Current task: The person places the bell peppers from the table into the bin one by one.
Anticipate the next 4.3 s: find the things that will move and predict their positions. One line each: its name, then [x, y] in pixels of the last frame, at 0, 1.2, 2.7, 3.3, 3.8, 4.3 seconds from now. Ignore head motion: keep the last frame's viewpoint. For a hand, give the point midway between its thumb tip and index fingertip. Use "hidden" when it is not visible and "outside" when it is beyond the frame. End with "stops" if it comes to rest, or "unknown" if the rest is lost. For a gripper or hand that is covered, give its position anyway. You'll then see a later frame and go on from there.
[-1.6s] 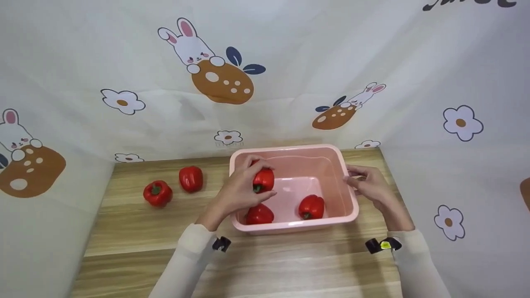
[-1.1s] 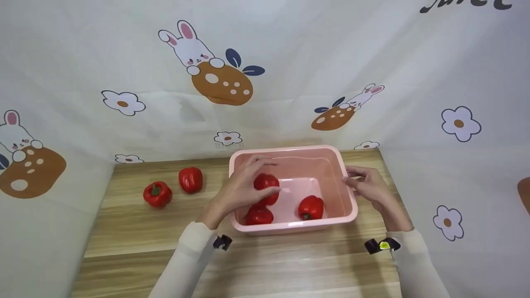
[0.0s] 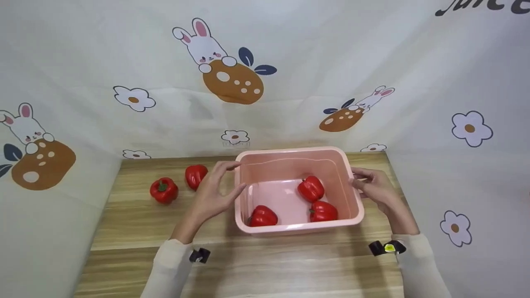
left hand: [240, 178] [166, 207] [156, 206] [156, 194] [157, 190] [162, 189]

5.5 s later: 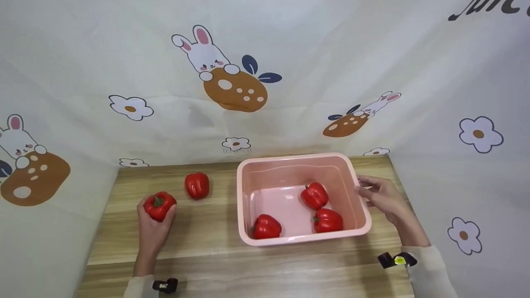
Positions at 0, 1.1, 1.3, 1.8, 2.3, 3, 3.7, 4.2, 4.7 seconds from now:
red bell pepper: [160, 205] [171, 191] [172, 187] [184, 177] [202, 170] [234, 165] [261, 166] [267, 166] [270, 168]
left hand: [159, 203] [173, 189] [175, 185] [186, 175] [205, 168] [238, 164] [266, 166] [273, 169] [276, 172]

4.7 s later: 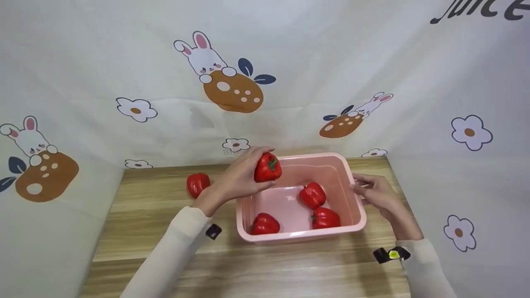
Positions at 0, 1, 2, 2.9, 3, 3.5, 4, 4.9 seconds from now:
red bell pepper: [267, 167] [269, 202] stops
left hand: [272, 170] [285, 168] [230, 173] [184, 204] [183, 207] [186, 211] [190, 200] [197, 185]

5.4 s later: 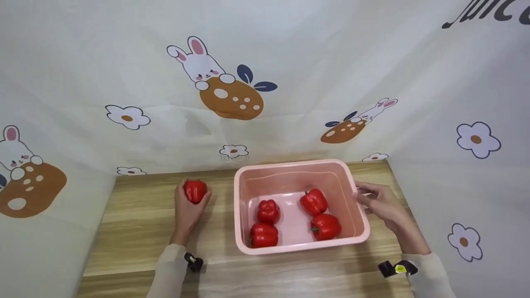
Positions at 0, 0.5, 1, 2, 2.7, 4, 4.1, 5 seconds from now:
red bell pepper: [195, 191] [195, 193] [189, 200] [192, 205] [194, 209] [207, 202] [209, 202] [235, 194]
left hand: [195, 188] [195, 190] [189, 193] [193, 195] [195, 197] [207, 191] [209, 190] [236, 182]

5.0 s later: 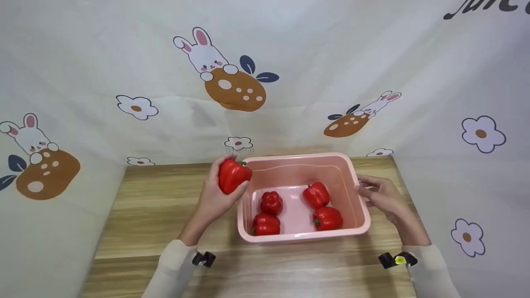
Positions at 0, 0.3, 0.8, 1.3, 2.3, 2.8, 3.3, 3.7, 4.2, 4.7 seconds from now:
red bell pepper: [234, 176] [241, 178] [245, 179] [247, 179] [254, 178] [265, 182] [274, 183] [279, 184] [281, 183] [297, 199]
left hand: [238, 171] [245, 172] [250, 174] [253, 175] [258, 175] [269, 180] [279, 184] [284, 185] [288, 186] [291, 182]

